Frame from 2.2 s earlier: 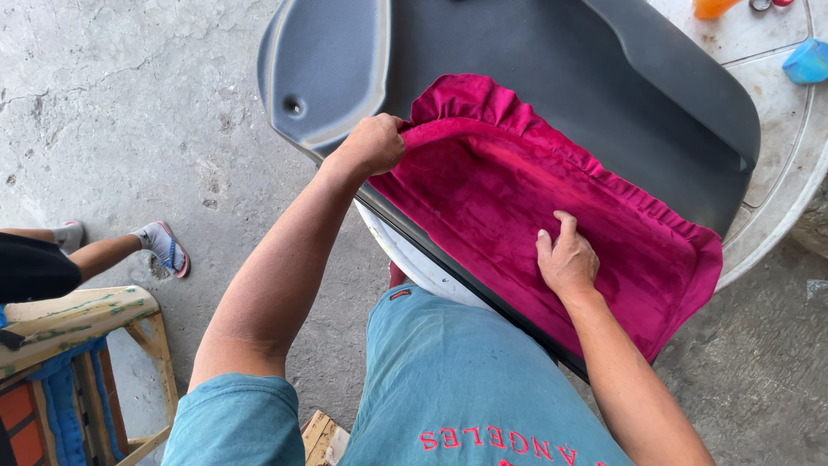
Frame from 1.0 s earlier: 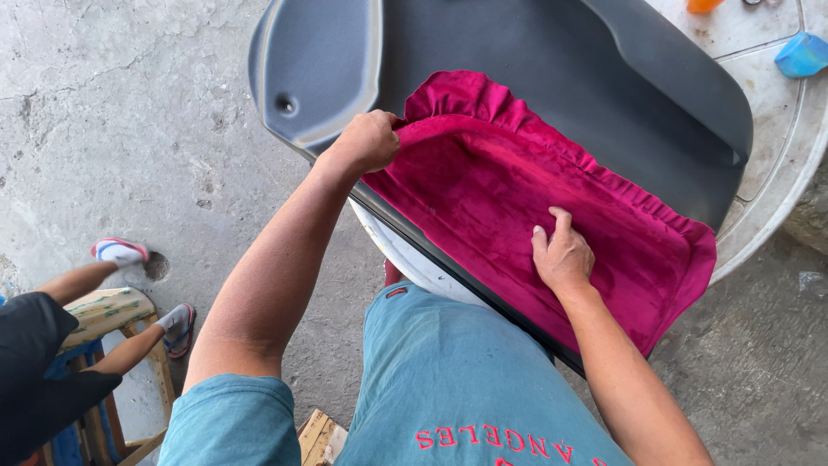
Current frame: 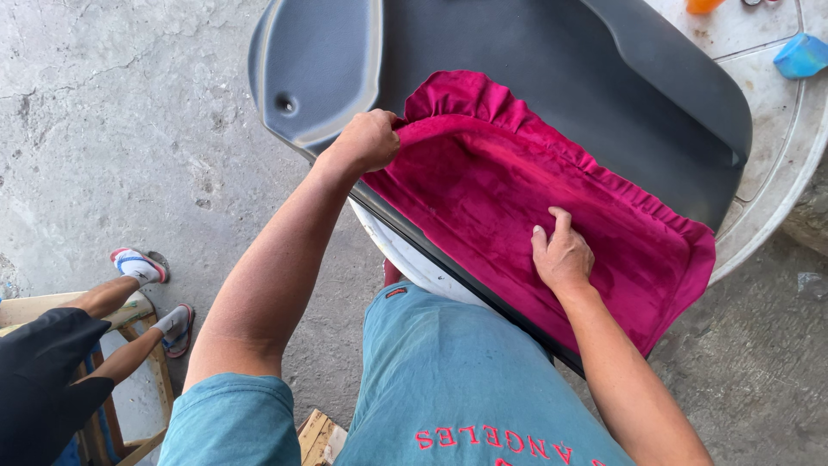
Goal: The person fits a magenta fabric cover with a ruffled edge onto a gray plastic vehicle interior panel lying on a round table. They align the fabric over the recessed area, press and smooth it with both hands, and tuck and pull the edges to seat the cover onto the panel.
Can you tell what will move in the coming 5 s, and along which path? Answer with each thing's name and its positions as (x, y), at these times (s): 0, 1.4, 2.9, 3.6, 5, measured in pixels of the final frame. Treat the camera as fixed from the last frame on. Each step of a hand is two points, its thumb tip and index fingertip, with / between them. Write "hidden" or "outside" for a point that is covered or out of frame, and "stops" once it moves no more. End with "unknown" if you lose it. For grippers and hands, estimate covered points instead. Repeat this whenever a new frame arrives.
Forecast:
left hand: (385, 135)/(398, 127) (382, 136)/(388, 145) (382, 135)/(396, 122) (401, 166)/(397, 138) (393, 176)/(399, 132)

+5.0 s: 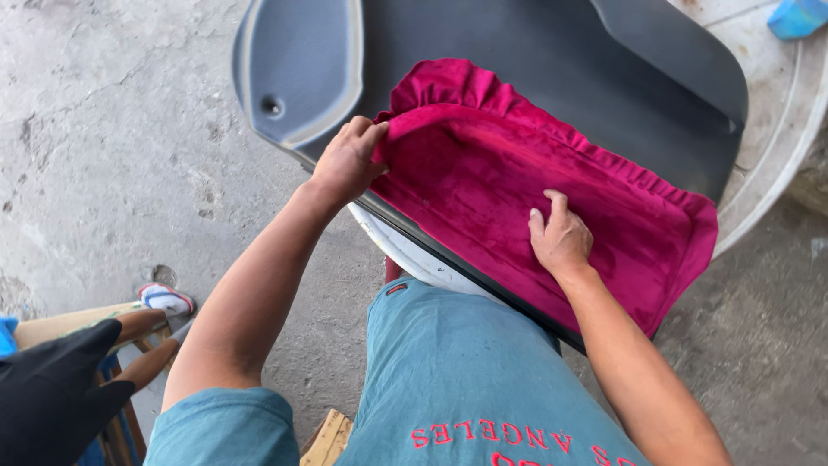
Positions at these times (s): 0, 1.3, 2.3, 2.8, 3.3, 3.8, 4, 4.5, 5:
magenta ruffled fabric cover: (541, 190) (542, 211) (554, 222) (548, 219) (539, 218) (538, 217) (540, 215) (554, 210) (556, 209)
left hand: (386, 170)/(388, 125) (538, 165)/(548, 151) (646, 230)/(667, 219) (669, 241)/(677, 236) (663, 242)/(675, 238) (601, 209)/(638, 195) (584, 192)/(611, 176) (563, 180)/(578, 153) (551, 176)/(570, 147)
right hand: (533, 211)/(548, 192) (578, 189)/(591, 173) (669, 242)/(696, 230) (656, 280)/(673, 276) (628, 327)/(644, 327) (627, 327)/(642, 328) (630, 325)/(648, 324) (584, 188)/(598, 170) (575, 191)/(601, 169)

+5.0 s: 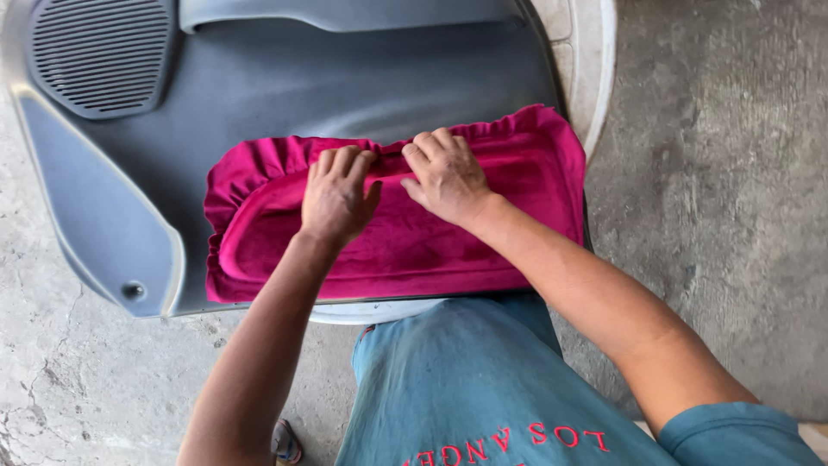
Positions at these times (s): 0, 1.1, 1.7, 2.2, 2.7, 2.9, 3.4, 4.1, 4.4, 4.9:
magenta ruffled fabric cover: (401, 211) (387, 213) (328, 215) (311, 206) (365, 193) (365, 193) (362, 191) (352, 185) (355, 193) (365, 193)
left hand: (378, 185)/(370, 152) (274, 202)/(246, 187) (228, 189)/(233, 190) (224, 188)/(229, 190) (236, 188)/(240, 186) (239, 188)/(243, 186) (243, 188)/(239, 182) (265, 159)/(263, 166) stops
right hand: (406, 183)/(409, 152) (337, 201)/(333, 164) (277, 197)/(263, 167) (267, 200)/(259, 167) (273, 211)/(260, 175) (267, 213)/(256, 177) (291, 179)/(284, 167) (348, 157)/(339, 129) (359, 157)/(350, 127) (384, 154)/(382, 123)

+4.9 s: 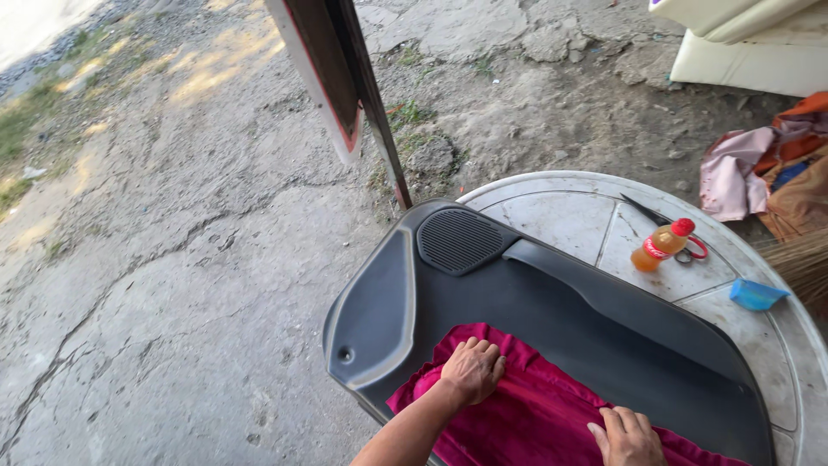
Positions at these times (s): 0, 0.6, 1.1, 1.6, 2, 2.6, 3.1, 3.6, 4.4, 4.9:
magenta ruffled fabric cover: (556, 438) (571, 450) outside outside outside outside outside (560, 464) outside outside
left hand: (504, 361)/(494, 360) (503, 359)/(493, 360) (509, 366)/(502, 370) (505, 366)/(497, 368) (500, 365)/(493, 367) (504, 365)/(496, 368) (499, 365)/(488, 369) (494, 366)/(489, 370) (491, 439)/(494, 438) outside
right hand: (587, 421)/(598, 398) (628, 448)/(646, 428) outside outside outside outside outside outside outside outside

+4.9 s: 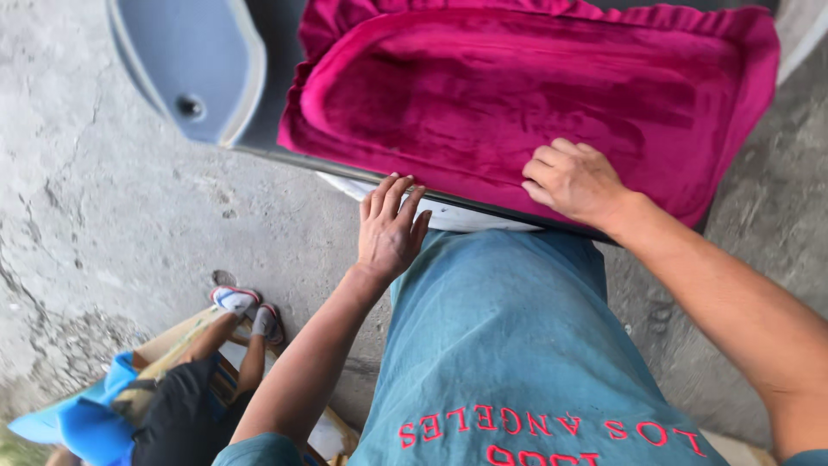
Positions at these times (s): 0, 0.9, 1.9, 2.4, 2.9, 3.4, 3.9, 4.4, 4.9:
magenta ruffled fabric cover: (530, 104) (472, 77) (438, 75) (437, 76) (447, 71) (445, 75) (463, 75) (480, 68) (491, 69)
left hand: (428, 213)/(421, 186) (361, 155)/(339, 170) (356, 159)/(330, 173) (355, 158)/(327, 173) (332, 171)/(300, 163) (325, 112)/(278, 81) (335, 117)/(282, 79) (320, 115)/(285, 75) (324, 109)/(305, 66)
right hand: (527, 187)/(535, 178) (392, 139)/(404, 136) (386, 138)/(395, 137) (382, 139)/(392, 137) (402, 141)/(415, 139) (405, 143)/(425, 137) stops

